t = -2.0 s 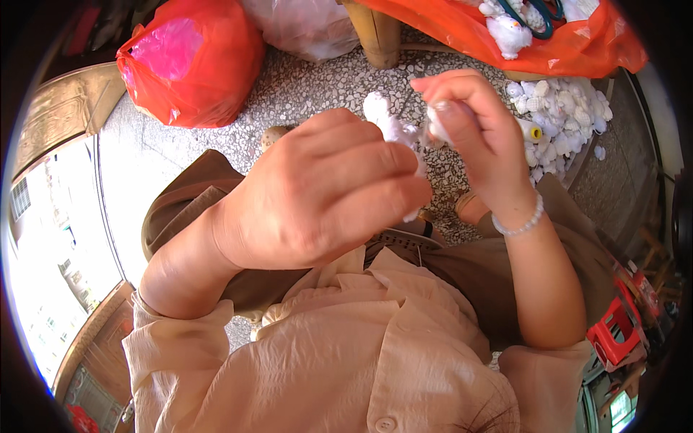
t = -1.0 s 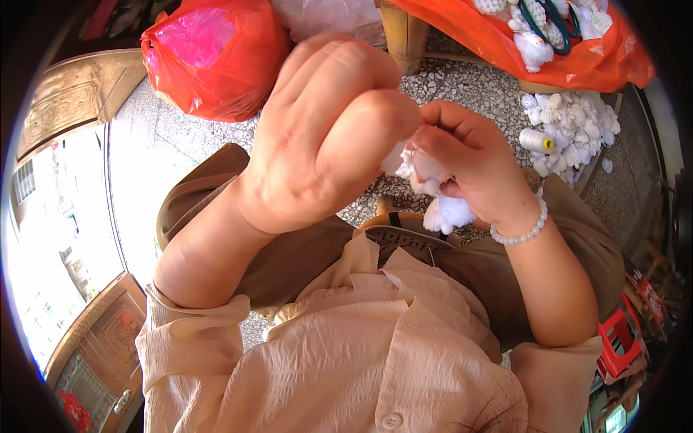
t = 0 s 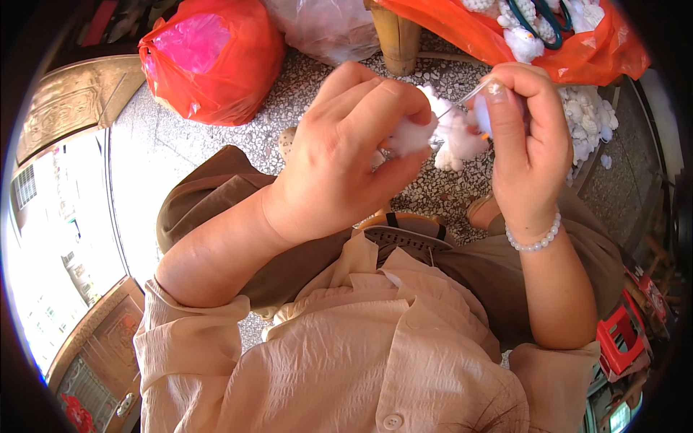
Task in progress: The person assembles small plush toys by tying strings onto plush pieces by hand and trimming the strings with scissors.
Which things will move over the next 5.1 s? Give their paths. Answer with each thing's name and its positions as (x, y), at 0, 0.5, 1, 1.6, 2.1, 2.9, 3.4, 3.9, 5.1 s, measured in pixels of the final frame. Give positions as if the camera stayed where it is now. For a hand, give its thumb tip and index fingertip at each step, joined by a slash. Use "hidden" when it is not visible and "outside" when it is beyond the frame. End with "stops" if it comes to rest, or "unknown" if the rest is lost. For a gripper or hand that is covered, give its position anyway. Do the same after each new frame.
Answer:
strung bunch of white plush toys: (433, 132) (451, 94) (437, 135) (362, 84) (441, 189) (411, 159) (411, 151) (410, 145) (410, 109)
small white plush snowman: (487, 114) (580, 140) (500, 114) (522, 151) (516, 119) (497, 159) (498, 179) (474, 227) (442, 213)
left hand: (408, 151)/(418, 113) (414, 107)/(431, 80) (427, 153)/(433, 118) (424, 131)/(423, 121) (459, 130)/(446, 132) (460, 123)/(460, 117) (431, 148)/(428, 154) (425, 174)/(424, 188) (423, 125)/(436, 129)
right hand: (494, 89)/(493, 80) (646, 111)/(584, 57) (523, 71)/(492, 68) (559, 94)/(514, 96) (534, 79)/(508, 76) (496, 110)/(481, 118) (476, 185)/(471, 166) (458, 204)/(458, 208) (455, 192)/(433, 191)

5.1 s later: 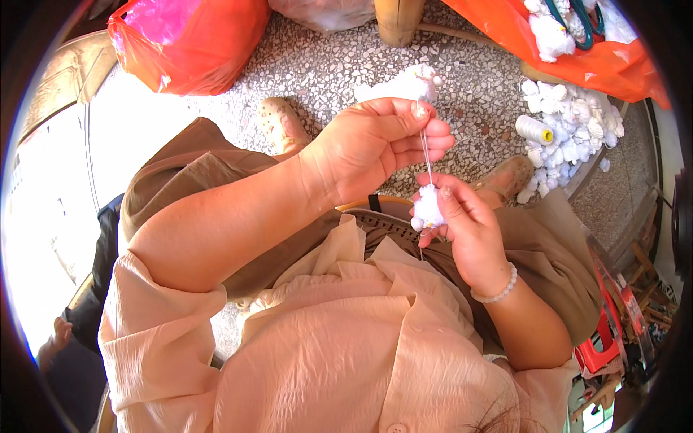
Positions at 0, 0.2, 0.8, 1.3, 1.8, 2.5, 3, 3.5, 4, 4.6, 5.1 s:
teal-handled scissors: (577, 21) (577, 21) outside hidden (486, 208) (542, 173) hidden hidden hidden hidden (583, 11)
strung bunch of white plush toys: (403, 89) (416, 94) (437, 120) (415, 73) (414, 61) (383, 65) (343, 72) (156, 180) (139, 245) (148, 282) (114, 305)
left hand: (417, 109)/(431, 115) (429, 128)/(438, 136) (425, 160)/(456, 154) (425, 129)/(443, 116) (416, 134)/(440, 91) (345, 90)/(368, 78) (259, 95)/(290, 70) (52, 226)/(45, 218) (65, 267)/(59, 266) (74, 302)/(68, 299) (93, 336)/(84, 338)
right hand: (445, 187)/(421, 181) (432, 193)/(420, 178) unknown

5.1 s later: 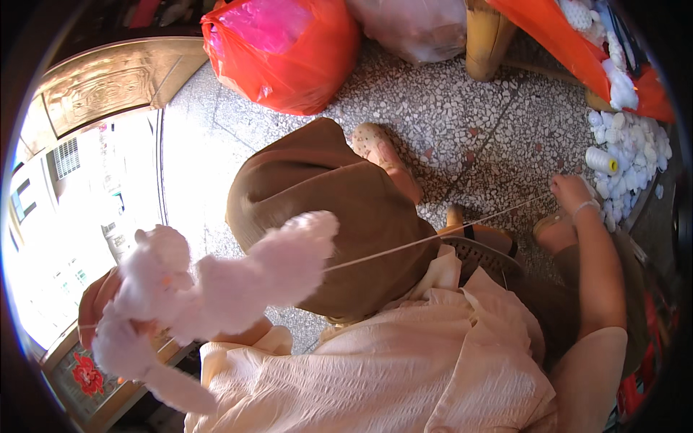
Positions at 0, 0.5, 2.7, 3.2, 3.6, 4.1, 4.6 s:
teal-handled scissors: hidden hidden hidden (548, 232) (560, 223) (562, 222) hidden
strung bunch of white plush toys: (200, 298) (217, 326) (530, 158) (533, 139) (532, 132) (540, 135) (530, 145)
left hand: (161, 326)/(148, 326) (226, 356)/(217, 363) (519, 149)/(527, 145) (511, 141)/(512, 132) (515, 157)/(509, 110) (523, 164)/(528, 164) (530, 159)/(536, 156)
right hand: (553, 189)/(551, 178) (378, 198)/(370, 169) unknown

